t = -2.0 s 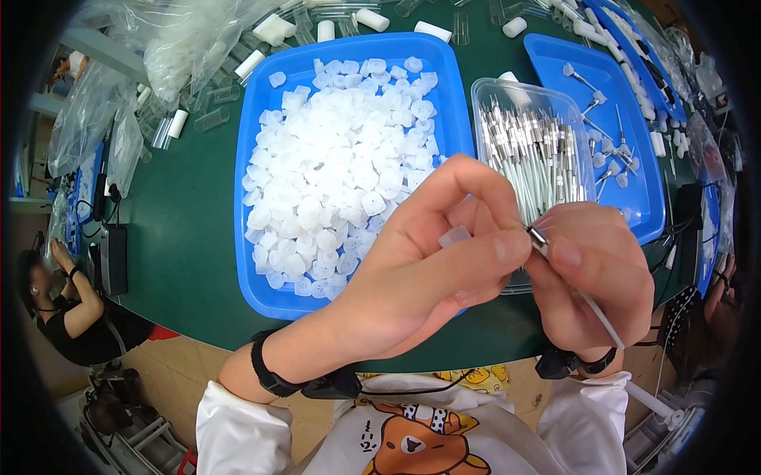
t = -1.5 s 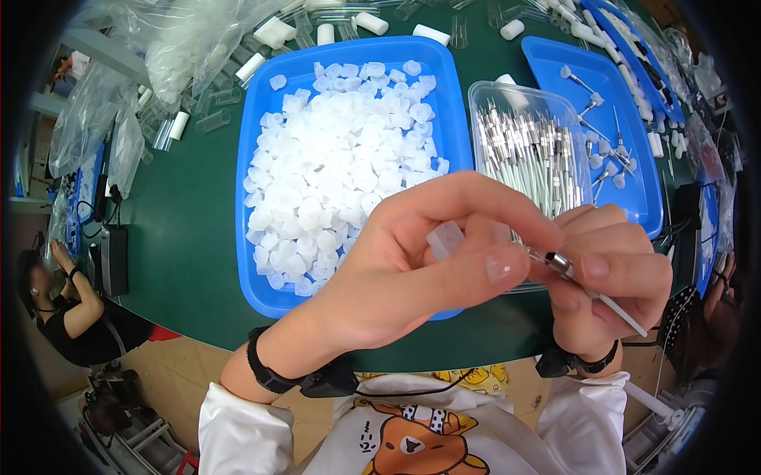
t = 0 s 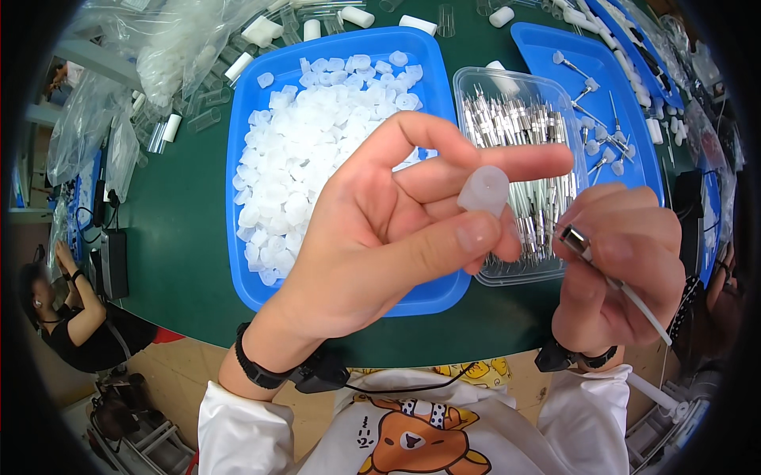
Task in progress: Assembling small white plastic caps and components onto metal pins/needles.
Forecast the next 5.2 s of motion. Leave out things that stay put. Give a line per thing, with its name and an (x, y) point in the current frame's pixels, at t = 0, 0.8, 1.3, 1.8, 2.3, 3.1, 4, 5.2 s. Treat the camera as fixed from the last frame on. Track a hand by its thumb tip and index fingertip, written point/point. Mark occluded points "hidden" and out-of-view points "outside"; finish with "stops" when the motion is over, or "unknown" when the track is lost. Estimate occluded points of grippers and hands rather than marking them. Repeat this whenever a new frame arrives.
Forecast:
small white plastic cap: (484, 191) (507, 214) (494, 208) (493, 214) (494, 216) (501, 225) (502, 196) (517, 208)
metal pin with white rod: (614, 280) (588, 280) (583, 271) (579, 280) (578, 287) (579, 277) (548, 170) (549, 167)
left hand: (493, 215)/(481, 157) (490, 217)/(494, 169) (467, 198)/(491, 182) (463, 184)/(491, 197) (468, 221)/(489, 195) (488, 251)/(485, 197) (473, 199)/(485, 167) (470, 199)/(490, 170)
right hand: (560, 289)/(592, 243) (544, 266)/(579, 241) (533, 251)/(562, 230) (529, 259)/(558, 241) (530, 257)/(557, 248) (516, 254)/(542, 238) (548, 159)/(509, 183) (555, 160)/(517, 186)

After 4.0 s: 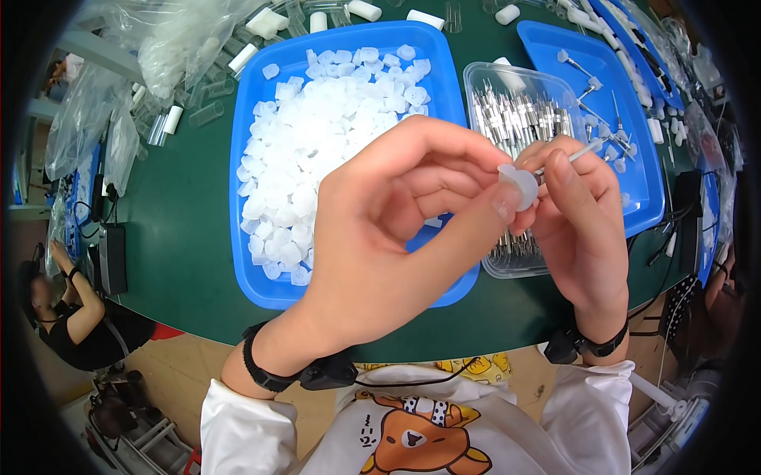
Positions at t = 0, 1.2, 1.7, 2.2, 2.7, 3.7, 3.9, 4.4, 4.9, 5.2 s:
small white plastic cap: (518, 186) (532, 199) (525, 197) (525, 201) (520, 204) hidden hidden hidden hidden hidden
small white plastic cap: hidden hidden hidden hidden hidden hidden hidden (383, 259) (445, 335) (480, 424)
metal pin with white rod: hidden hidden hidden hidden hidden hidden hidden hidden (614, 362) (603, 430)
left hand: (493, 187)/(503, 157) (489, 188)/(508, 160) (505, 209)/(502, 162) (500, 206)/(504, 166) (509, 207)/(495, 170) (390, 248)/(386, 227) (384, 245)/(379, 227) (396, 268)/(382, 253) (433, 338)/(435, 326) (478, 431)/(466, 402)
right hand: (561, 152)/(523, 175) (568, 153)/(531, 177) (561, 151)/(525, 177) (564, 158)/(529, 180) (554, 174)/(520, 194) (629, 184)/(644, 197) (550, 222)/(564, 210) (559, 223)/(565, 212) (567, 371)/(608, 338) (562, 431)/(607, 405)

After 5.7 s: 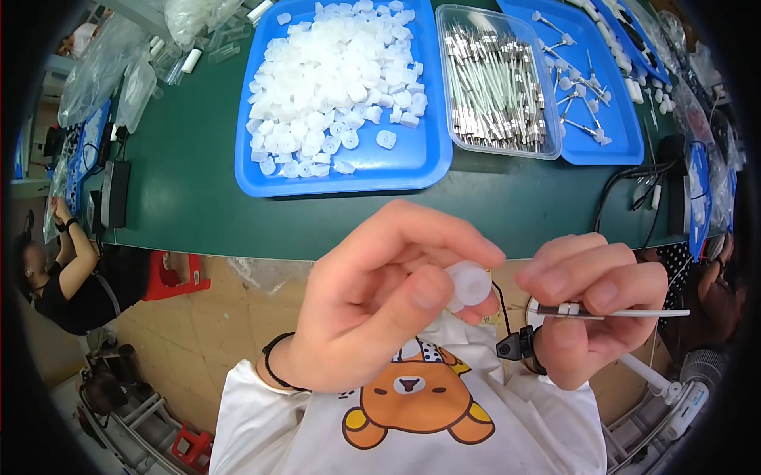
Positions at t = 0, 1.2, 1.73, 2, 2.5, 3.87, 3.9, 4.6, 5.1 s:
small white plastic cap: (468, 285) (461, 267) (463, 275) (460, 277) (454, 280) (465, 275) (464, 275) (485, 244) (497, 226)
metal pin with white rod: (604, 312) (571, 316) (556, 325) (553, 321) (550, 318) (546, 336) (546, 336) (554, 321) (522, 197)
left hand: (433, 276)/(469, 244) (423, 244)/(471, 249) (427, 253)/(473, 265) (424, 251)/(472, 268) (422, 246)/(465, 271) (443, 266)/(458, 269) (444, 267)/(457, 269) (466, 262)/(466, 268) (472, 253)/(468, 196)
right hand: (552, 345)/(603, 286) (514, 338)/(569, 301) (497, 350)/(546, 322) (490, 337)/(542, 308) (496, 333)/(533, 299) (497, 326)/(528, 313) (499, 324)/(529, 314) (490, 303)/(518, 290) (534, 206)/(499, 192)

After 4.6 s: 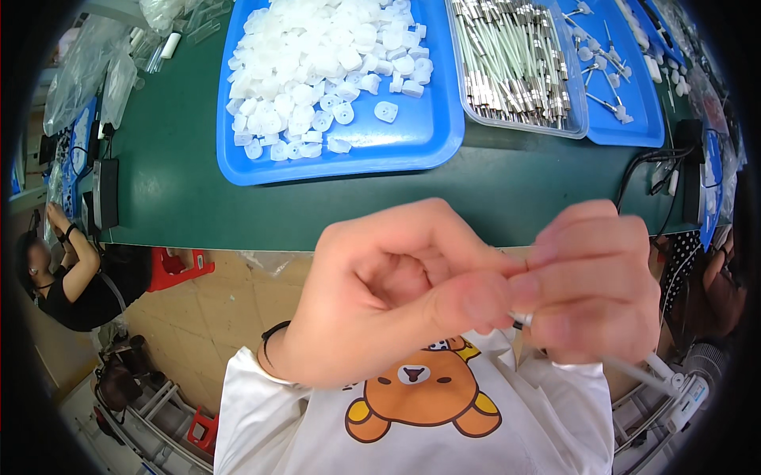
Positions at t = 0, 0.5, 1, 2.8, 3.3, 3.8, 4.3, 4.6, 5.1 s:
small white plastic cap: (515, 255) (528, 229) (527, 258) hidden hidden hidden hidden hidden hidden
metal pin with white rod: (589, 354) (555, 189) (543, 210) hidden hidden hidden hidden hidden hidden
small white plastic cap: (385, 110) (385, 110) (385, 110) (385, 110) (370, 101) (402, 144) (433, 206) (457, 275) (502, 323)
metal pin with white rod: hidden hidden hidden hidden hidden hidden (568, 98) (619, 141) (640, 297)
left hand: (497, 296)/(487, 278) (502, 274)/(495, 192) (489, 253)/(480, 233) (380, 131)/(376, 104) (378, 122)/(379, 97) (407, 171)/(412, 127) (410, 197)/(443, 151) (420, 230)/(468, 193) (451, 316)/(493, 241)
right hand: (516, 325)/(550, 315) (568, 201)/(527, 181) (558, 219)/(517, 211) (627, 92)/(637, 65) (529, 97)/(542, 93) (518, 91)/(530, 90) (589, 94)/(558, 68) (616, 148)/(579, 106) (624, 305)/(649, 234)

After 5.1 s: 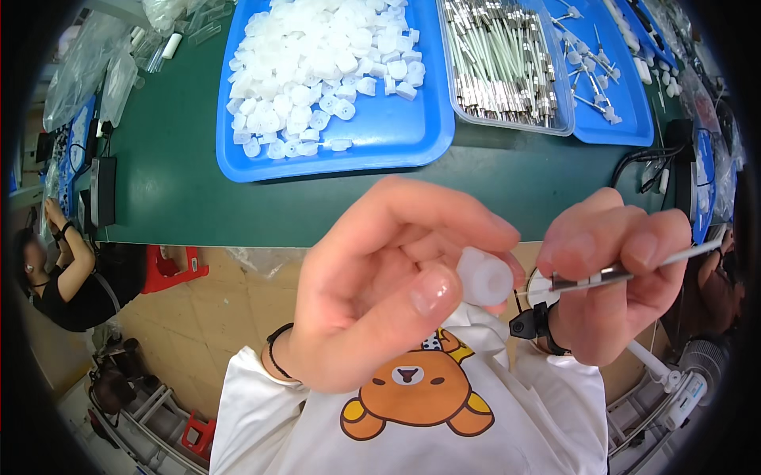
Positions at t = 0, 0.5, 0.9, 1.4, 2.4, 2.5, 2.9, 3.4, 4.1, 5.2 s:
small white plastic cap: (484, 278) (489, 306) (497, 305) (490, 295) (485, 273) (486, 276) (486, 281) (481, 281) (485, 277) (498, 219)
metal pin with white rod: (624, 272) (619, 319) (614, 340) (580, 356) (564, 333) (567, 336) (567, 335) (569, 325) (574, 316) (521, 186)
left hand: (438, 279)/(479, 222) (474, 348)/(471, 251) (466, 344)/(484, 263) (464, 320)/(483, 256) (455, 285)/(480, 241) (452, 282)/(480, 241) (451, 285)/(479, 245) (446, 278)/(484, 254) (464, 297)/(472, 242) (474, 236)/(468, 195)
right hand: (609, 280)/(629, 212) (570, 364)/(629, 295) (549, 357)/(610, 319) (523, 351)/(599, 349) (527, 326)/(589, 340) (526, 327)/(588, 341) (511, 315)/(585, 334) (534, 326)/(573, 316) (524, 304)/(576, 304) (537, 196)/(501, 177)

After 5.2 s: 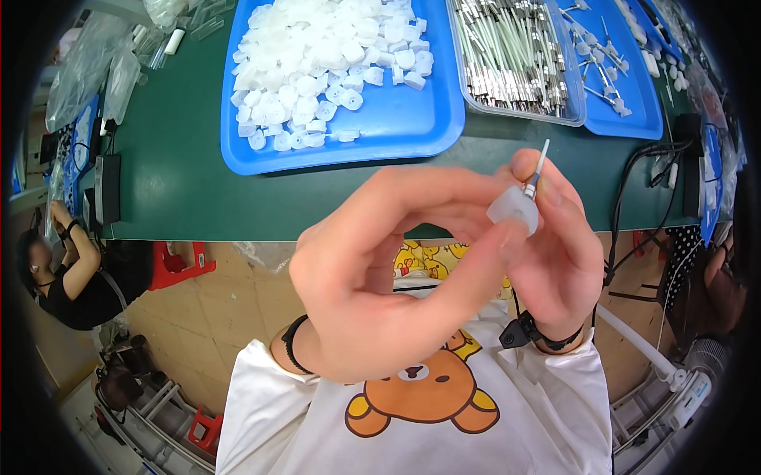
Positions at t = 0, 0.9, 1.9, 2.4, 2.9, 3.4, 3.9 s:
small white plastic cap: (514, 210) (494, 231) hidden hidden hidden hidden hidden
metal pin with white rod: (536, 176) (550, 207) hidden hidden hidden hidden hidden
small white plastic cap: (347, 135) (347, 135) (352, 130) (368, 125) (403, 155) (488, 181) (503, 222)
metal pin with white rod: hidden hidden hidden hidden hidden (613, 225) (641, 180)
left hand: (489, 227)/(482, 184) (486, 232)/(469, 203) (344, 131)/(336, 119) (375, 133)/(371, 113) (405, 158)/(404, 138) (453, 198)/(462, 142) (468, 252)/(441, 147)
right hand: (553, 187)/(515, 167) (541, 228)/(530, 189) (500, 44)/(514, 38) (478, 59)/(499, 48) (532, 40)/(547, 55) (608, 213)/(615, 161) (648, 198)/(599, 139)

